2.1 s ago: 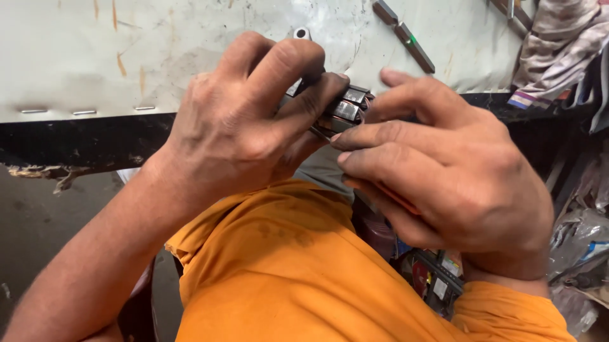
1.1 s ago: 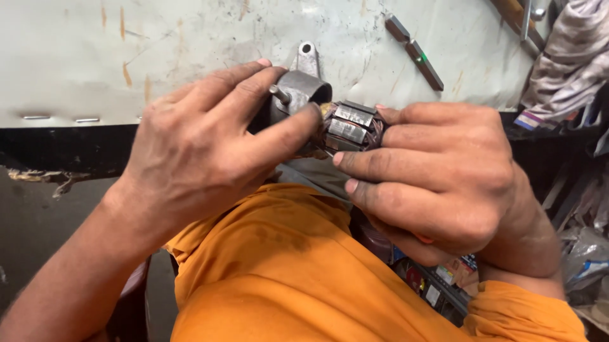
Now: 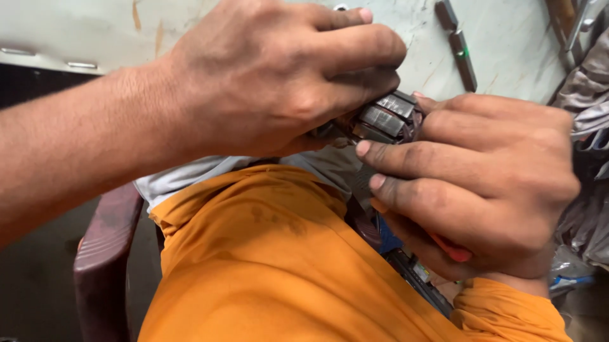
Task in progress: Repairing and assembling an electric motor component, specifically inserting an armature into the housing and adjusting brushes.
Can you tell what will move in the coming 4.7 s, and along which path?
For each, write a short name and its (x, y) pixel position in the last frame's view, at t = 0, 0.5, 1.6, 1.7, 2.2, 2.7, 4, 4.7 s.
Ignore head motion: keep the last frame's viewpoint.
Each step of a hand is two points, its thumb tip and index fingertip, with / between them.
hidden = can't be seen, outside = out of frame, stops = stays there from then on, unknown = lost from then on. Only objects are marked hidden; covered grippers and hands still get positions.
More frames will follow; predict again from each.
gray metal motor end housing: hidden hidden hidden hidden hidden (321, 94) (342, 66) (341, 59)
copper-wound armature with splined shaft: (387, 119) (390, 113) (394, 106) (392, 113) (406, 115) (385, 124) (381, 119) (370, 115)
red-handled screwdriver: (430, 234) (421, 217) (428, 207) (421, 219) (416, 222) (424, 231) (380, 237) (352, 229)
left hand: (348, 106)/(359, 86) (357, 99)/(348, 81) (338, 107)/(363, 71) (339, 107)/(363, 72) (336, 117)/(376, 73) (286, 139)/(306, 59) (376, 172)/(311, 4) (339, 147)/(321, 11)
right hand: (358, 182)/(383, 177) (354, 185)/(371, 172) (365, 178)/(382, 159) (364, 183)/(376, 160) (362, 176)/(369, 160) (385, 201)/(388, 186) (342, 199)/(353, 178) (328, 176)/(342, 168)

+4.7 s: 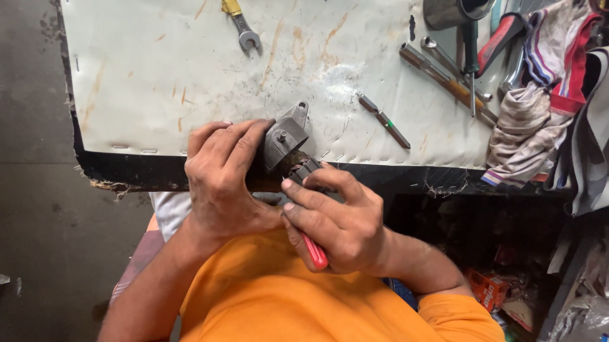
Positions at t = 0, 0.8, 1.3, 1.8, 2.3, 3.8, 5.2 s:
gray metal motor end housing: (284, 142) (285, 133) (291, 127) (294, 120) (297, 118) (296, 125) (251, 134)
copper-wound armature with splined shaft: (304, 170) (304, 173) (303, 178) (308, 167) (313, 164) (314, 165) (237, 178)
red-handled screwdriver: (307, 242) (385, 174) (381, 175) (373, 166) (338, 150) (331, 154) (388, 166)
left hand: (297, 192)/(264, 122) (299, 195)/(269, 112) (293, 199)/(273, 100) (301, 194)/(274, 93) (306, 187)/(281, 93) (311, 180)/(282, 106) (263, 115)/(236, 109)
right hand: (288, 212)/(291, 204) (367, 176)/(384, 160) (346, 181)/(382, 153) (343, 177)/(378, 147) (344, 175)/(369, 165) (336, 182)/(351, 165) (394, 180)/(410, 172)

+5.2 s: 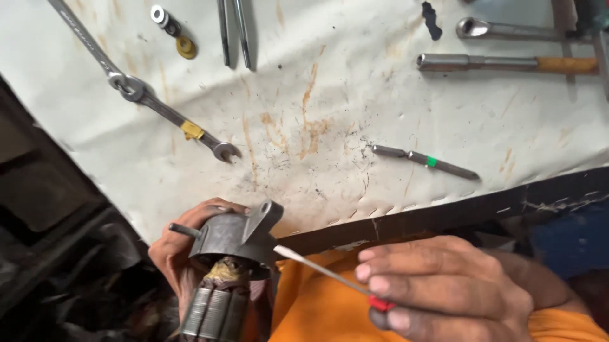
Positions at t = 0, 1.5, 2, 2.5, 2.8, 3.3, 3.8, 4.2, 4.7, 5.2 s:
gray metal motor end housing: (234, 239) (242, 227) (243, 227) (245, 228) (246, 228) (217, 199) (215, 210) (214, 216) (220, 204) (219, 195)
copper-wound armature with splined shaft: (215, 312) (238, 297) (237, 296) (237, 295) (237, 294) (201, 243) (252, 242) (259, 240) (245, 242) (251, 233)
red-handled screwdriver: (366, 293) (317, 284) (332, 280) (330, 282) (332, 302) outside hidden hidden hidden (373, 267)
right hand: (376, 315)/(398, 309) (315, 303)/(337, 288) (325, 304)/(354, 294) (324, 304)/(350, 290) (328, 321)/(357, 316) outside (294, 264)/(260, 248) (299, 249)/(271, 240) (280, 269)/(244, 249) (418, 321)/(371, 231)

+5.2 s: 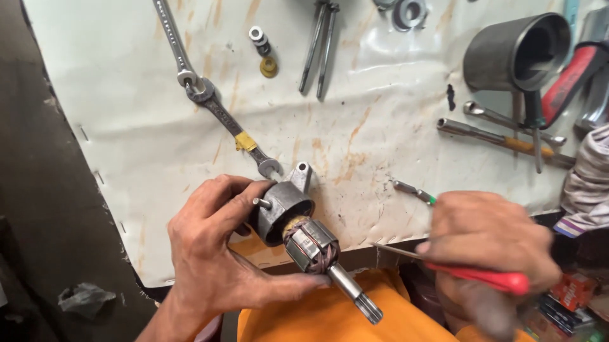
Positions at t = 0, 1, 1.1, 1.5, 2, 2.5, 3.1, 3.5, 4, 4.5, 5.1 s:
gray metal motor end housing: (283, 209) (283, 201) (281, 202) (282, 205) (282, 214) (277, 211) (275, 220) (274, 222) (271, 228) (273, 226) (281, 223)
copper-wound armature with splined shaft: (313, 247) (313, 237) (312, 238) (314, 240) (316, 247) (305, 222) (310, 229) (312, 236) (303, 233) (311, 234) (318, 235)
red-handled screwdriver: (452, 268) (364, 230) (363, 230) (367, 225) (483, 229) (397, 315) (360, 297) (376, 306) (377, 294) (392, 305) (404, 295)
left hand: (319, 267)/(269, 185) (325, 258)/(271, 179) (324, 258)/(271, 180) (323, 261)/(271, 183) (323, 273)/(266, 192) (311, 272)/(270, 195) (313, 273)/(266, 198) (314, 272)/(265, 200) (311, 279)/(267, 203) (320, 272)/(264, 206) (323, 266)/(261, 198)
right hand: (503, 296)/(442, 244) (357, 241)/(364, 221) (356, 245)/(361, 223) (362, 236)/(366, 216) (512, 264)/(493, 229) (394, 327)/(411, 309) (347, 293)/(364, 293) (349, 295)/(360, 286) (345, 288)/(362, 279) (344, 296)/(360, 279) (355, 283)/(374, 269)

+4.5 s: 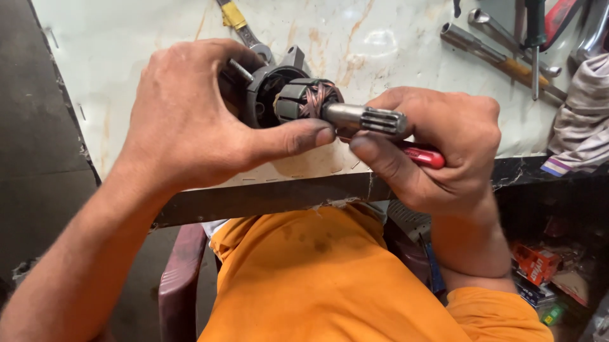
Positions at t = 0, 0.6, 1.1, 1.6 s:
gray metal motor end housing: (269, 90) (278, 89) (281, 78) (271, 77)
left hand: (319, 136)/(258, 80) (322, 135)/(256, 67) (322, 142)/(257, 48) (307, 147)/(288, 138)
right hand: (348, 141)/(364, 131) (358, 138)/(377, 136) (358, 169)/(355, 109) (336, 150)/(344, 98)

